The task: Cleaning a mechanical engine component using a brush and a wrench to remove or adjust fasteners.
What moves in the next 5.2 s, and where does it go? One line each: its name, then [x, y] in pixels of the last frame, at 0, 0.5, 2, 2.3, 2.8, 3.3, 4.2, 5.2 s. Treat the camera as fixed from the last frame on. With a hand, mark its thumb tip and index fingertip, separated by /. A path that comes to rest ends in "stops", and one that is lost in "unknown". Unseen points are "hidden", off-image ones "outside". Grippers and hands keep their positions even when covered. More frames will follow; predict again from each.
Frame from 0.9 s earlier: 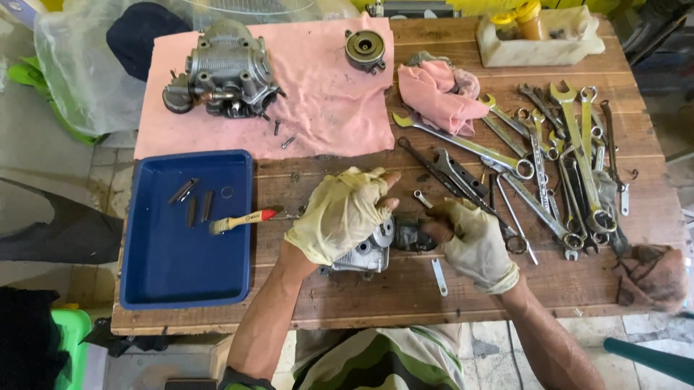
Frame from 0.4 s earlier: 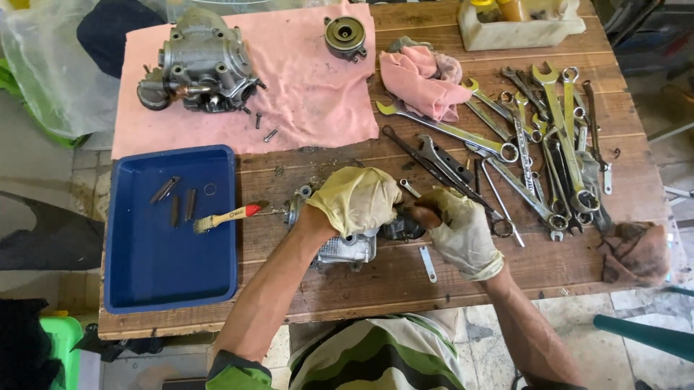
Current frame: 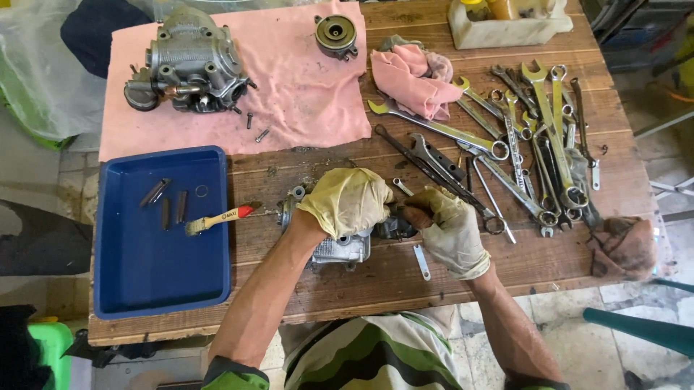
silver finned cylinder head with dark intake elbow: [347, 231] [347, 230] [353, 217] [351, 219] [349, 222] [344, 220] [351, 223] [365, 213]
left hand: [406, 182]/[405, 162] [405, 182]/[403, 162] [365, 233]/[348, 172] [366, 280]/[379, 200] [356, 269]/[375, 205] [356, 268]/[372, 206] [358, 264]/[368, 208] [373, 251]/[324, 190]
right hand: [404, 206]/[405, 208] [403, 205]/[405, 207] [409, 214]/[409, 207] [410, 213]/[409, 209] [431, 214]/[432, 216] [435, 155]/[433, 165] [397, 242]/[386, 192] [410, 200]/[379, 153]

